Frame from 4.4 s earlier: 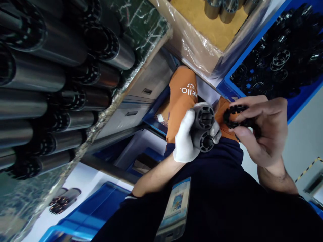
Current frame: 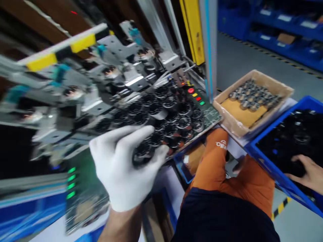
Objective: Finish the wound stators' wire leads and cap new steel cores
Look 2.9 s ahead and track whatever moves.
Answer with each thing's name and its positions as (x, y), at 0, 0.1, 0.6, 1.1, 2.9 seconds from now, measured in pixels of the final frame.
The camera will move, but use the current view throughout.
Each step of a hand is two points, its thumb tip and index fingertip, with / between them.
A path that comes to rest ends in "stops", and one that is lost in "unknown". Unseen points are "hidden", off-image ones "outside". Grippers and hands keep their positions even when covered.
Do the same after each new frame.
bunch of black plastic end caps: hidden (295, 168) (289, 161) (292, 164) (281, 194)
left hand: (166, 139)/(156, 124) (204, 136)/(202, 122) (269, 106)/(266, 98) (268, 102)/(270, 96) unknown

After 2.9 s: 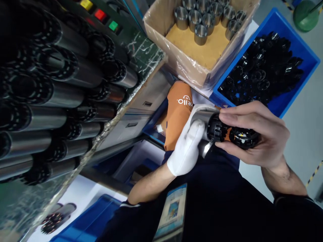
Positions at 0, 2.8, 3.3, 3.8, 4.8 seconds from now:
pair of steel stator cores: hidden (192, 117) (178, 128) (207, 131) (205, 135)
bunch of black plastic end caps: (235, 134) (211, 133) (203, 142) hidden hidden
bunch of black plastic end caps: hidden hidden hidden (263, 121) (232, 130)
right hand: (211, 146)/(215, 117) (200, 138)/(194, 122) (192, 146)/(186, 125) (263, 124)/(256, 120) (219, 121)/(213, 122)

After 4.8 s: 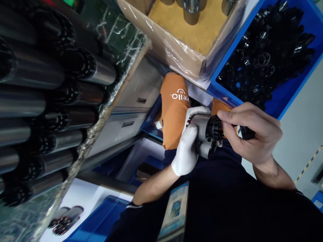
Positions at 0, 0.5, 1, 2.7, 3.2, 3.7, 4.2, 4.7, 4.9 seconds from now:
pair of steel stator cores: (205, 135) (198, 127) (191, 123) outside outside hidden hidden hidden hidden
bunch of black plastic end caps: (237, 130) (242, 125) (218, 134) hidden hidden hidden hidden hidden hidden
left hand: (185, 123)/(204, 115) (206, 123)/(200, 112) (158, 97)/(197, 111) unknown
right hand: (221, 118)/(214, 122) (225, 131)/(225, 119) (217, 149)/(225, 141) unknown

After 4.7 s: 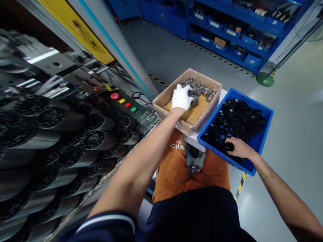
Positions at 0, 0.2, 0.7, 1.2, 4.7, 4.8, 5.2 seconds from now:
pair of steel stator cores: (192, 95) (190, 98) (183, 157) (179, 165) hidden hidden (165, 178)
bunch of black plastic end caps: (229, 146) (232, 141) (242, 137) (227, 143) (199, 186) (203, 187) (195, 183)
left hand: (194, 99)/(194, 92) (191, 101)/(195, 95) (180, 143)/(187, 146) (183, 170)/(183, 149) unknown
right hand: (224, 149)/(225, 145) (226, 142)/(227, 139) (237, 128)/(236, 128) (217, 140)/(224, 136) (179, 193)/(174, 179) (181, 187)/(183, 168) (178, 199)/(173, 176)

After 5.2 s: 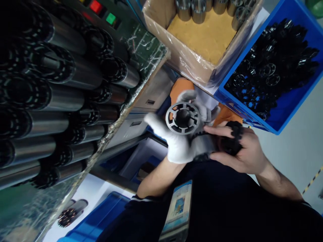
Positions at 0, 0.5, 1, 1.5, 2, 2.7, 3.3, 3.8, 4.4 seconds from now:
pair of steel stator cores: (192, 130) (205, 129) (209, 135) (211, 136) (203, 125) (199, 125) (199, 128) (206, 155) (179, 218)
bunch of black plastic end caps: (232, 138) (233, 119) (235, 136) (232, 136) (237, 128) (216, 137) (213, 141) hidden hidden
left hand: (157, 106)/(192, 101) (205, 113)/(207, 119) (197, 117)/(212, 118) (207, 126)/(219, 122) (203, 110)/(206, 111) (176, 107)/(198, 104) (177, 113)/(195, 106) (201, 144)/(215, 127) unknown
right hand: (209, 152)/(203, 128) (223, 129)/(215, 122) (223, 152)/(230, 136) (220, 143)/(217, 130) (237, 120)/(233, 121) (208, 148)/(213, 129) (204, 151)/(211, 134) unknown

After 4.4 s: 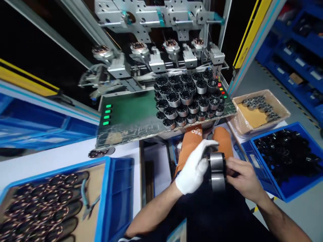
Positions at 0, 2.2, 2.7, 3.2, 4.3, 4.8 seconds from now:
blue-handled wire cutters: (88, 204) (88, 204) (88, 204) (90, 195) (127, 178) (132, 183)
right hand: (222, 173)/(223, 179) (172, 84)/(169, 85) (173, 81)/(174, 83) (193, 134)/(188, 131) (138, 170)/(144, 176) (141, 181)/(146, 180)

